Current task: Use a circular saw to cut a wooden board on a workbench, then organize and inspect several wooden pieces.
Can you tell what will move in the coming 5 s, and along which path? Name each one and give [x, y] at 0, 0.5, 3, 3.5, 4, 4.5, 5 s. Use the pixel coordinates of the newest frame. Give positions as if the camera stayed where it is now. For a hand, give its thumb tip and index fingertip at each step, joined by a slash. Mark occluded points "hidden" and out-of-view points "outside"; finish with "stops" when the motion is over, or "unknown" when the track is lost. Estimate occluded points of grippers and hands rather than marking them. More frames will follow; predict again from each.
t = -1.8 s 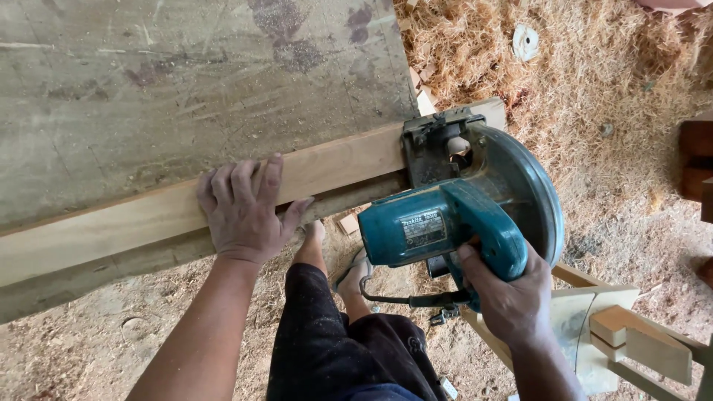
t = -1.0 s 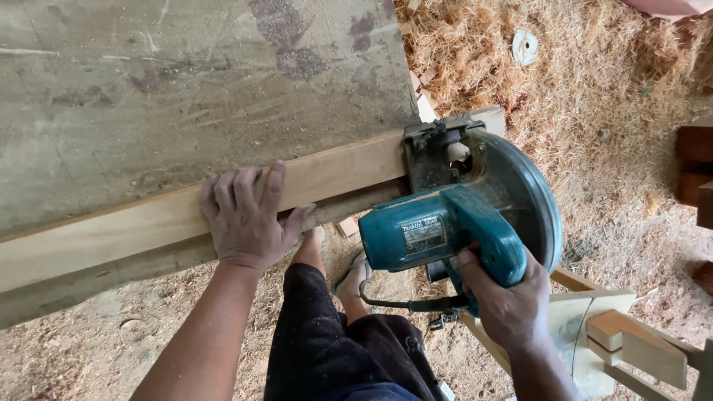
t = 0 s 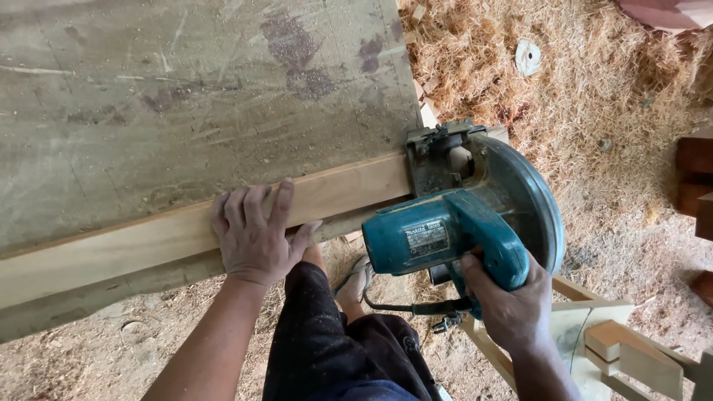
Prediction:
teal circular saw: [470, 223] [470, 211] outside [580, 394] [586, 400] hidden hidden
light wooden board: [223, 224] [222, 227] hidden hidden [178, 180] [220, 208] [203, 235]
right hand: [466, 261]/[471, 260] [467, 250]/[472, 249] [559, 392]/[562, 397] [562, 397]/outside [506, 353]/[512, 348] [428, 313]/[437, 297] [375, 214]/[379, 186]

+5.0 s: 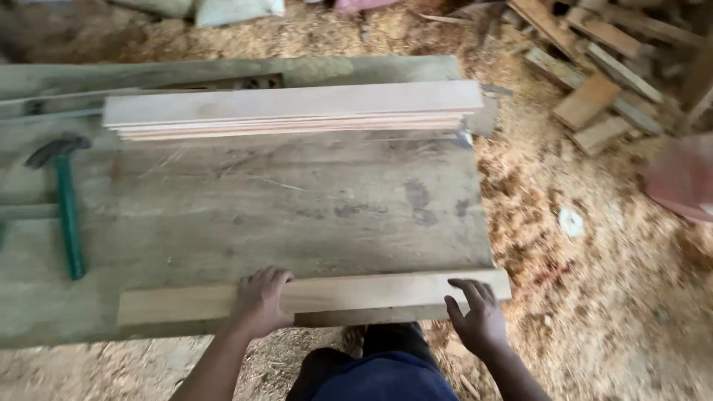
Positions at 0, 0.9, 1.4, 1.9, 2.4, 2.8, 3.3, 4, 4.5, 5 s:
light wooden board: [314, 295] [304, 213] [304, 213] [304, 213] hidden hidden hidden hidden hidden hidden
thin pinkish wooden plank: [295, 102] [295, 102] [295, 102] [293, 119] [306, 201] [302, 206] [303, 210] [303, 210] [303, 210] hidden
thin pale wooden plank: hidden hidden hidden [290, 98] [290, 98] [290, 98] [292, 104] [311, 186] [306, 183] [307, 202]
left hand: [296, 321]/[288, 280] [265, 254]/[258, 232] [241, 166]/[229, 140] [240, 140]/[237, 98] [256, 227]/[250, 194] [247, 227]/[243, 190] [253, 133]/[243, 89] [260, 200]/[252, 187] [266, 211]/[255, 177] [254, 219]/[254, 183]
right hand: [447, 302]/[451, 284] [388, 249]/[388, 235] [399, 167]/[406, 136] [393, 137]/[394, 95] [395, 219]/[398, 193] [391, 223]/[392, 190] [389, 129]/[394, 85] [401, 203]/[403, 189] [383, 216]/[389, 186] [392, 221]/[398, 200]

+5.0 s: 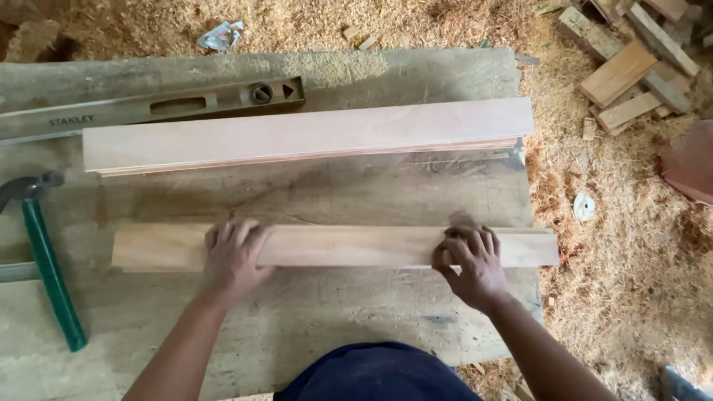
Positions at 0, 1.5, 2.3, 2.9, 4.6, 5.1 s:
thin pinkish wooden plank: [310, 133] [335, 268] [336, 278] [336, 278] hidden hidden
stack of thin wooden planks: [310, 156] [310, 156] [313, 128] [309, 152] outside outside
left hand: [275, 267]/[272, 224] [282, 292]/[273, 258] [126, 144]/[68, 142] [112, 159]/[95, 167] unknown
right hand: [434, 265]/[442, 243] [444, 285]/[457, 251] [508, 114]/[531, 119] [516, 132]/[531, 140] outside unknown

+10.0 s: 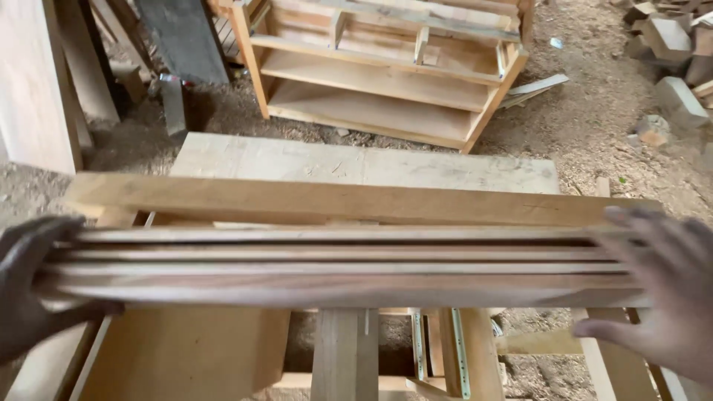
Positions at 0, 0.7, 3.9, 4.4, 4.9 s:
stack of thin wooden planks: [345, 267] [362, 297] [371, 285] stops
pinkish-brown wooden planks: hidden hidden outside [413, 400] outside
left hand: [114, 309]/[71, 230] [192, 385]/[166, 329] unknown

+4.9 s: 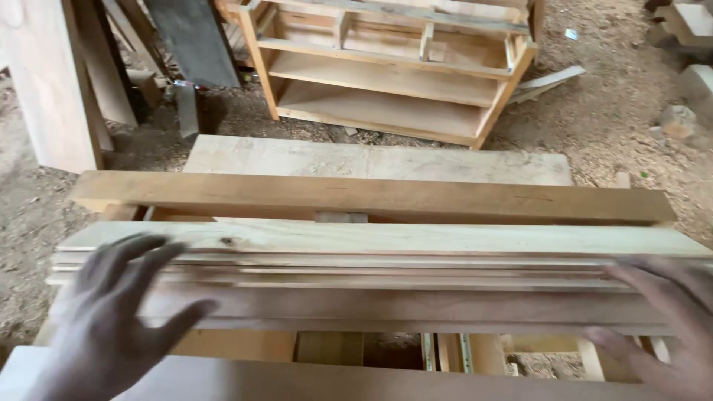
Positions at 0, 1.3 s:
stack of thin wooden planks: [373, 273] [380, 308]
left hand: [202, 305]/[171, 247] [257, 315]/[246, 251]
right hand: [600, 328]/[625, 270] [549, 320]/[548, 269]

